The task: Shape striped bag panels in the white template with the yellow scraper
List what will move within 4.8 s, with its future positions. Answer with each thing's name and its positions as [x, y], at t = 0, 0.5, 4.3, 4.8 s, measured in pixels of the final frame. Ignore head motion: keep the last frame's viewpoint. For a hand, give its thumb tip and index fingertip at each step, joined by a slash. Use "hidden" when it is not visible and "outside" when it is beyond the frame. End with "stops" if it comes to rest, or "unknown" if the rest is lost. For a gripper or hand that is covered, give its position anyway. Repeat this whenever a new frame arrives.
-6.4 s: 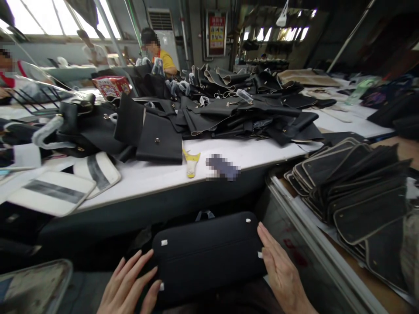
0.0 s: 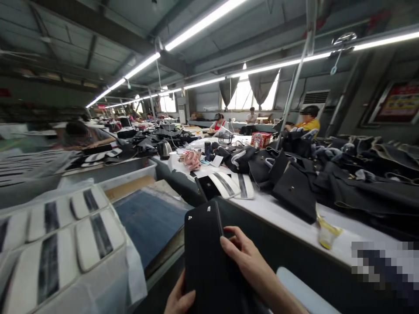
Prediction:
black bag with white-covered studs: [206, 260] [205, 269] hidden hidden
left hand: [194, 283]/[197, 261] [191, 263]/[189, 249] unknown
right hand: [222, 238]/[220, 232] [222, 258]/[223, 245] unknown

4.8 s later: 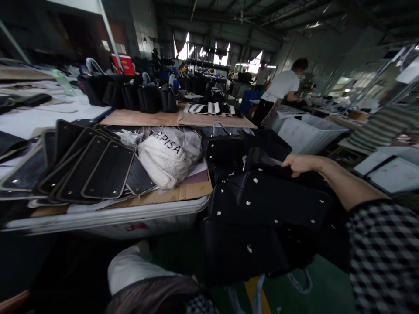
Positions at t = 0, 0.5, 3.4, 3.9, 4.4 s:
right hand: [284, 176]/[287, 176] [280, 175]/[276, 177] outside outside unknown

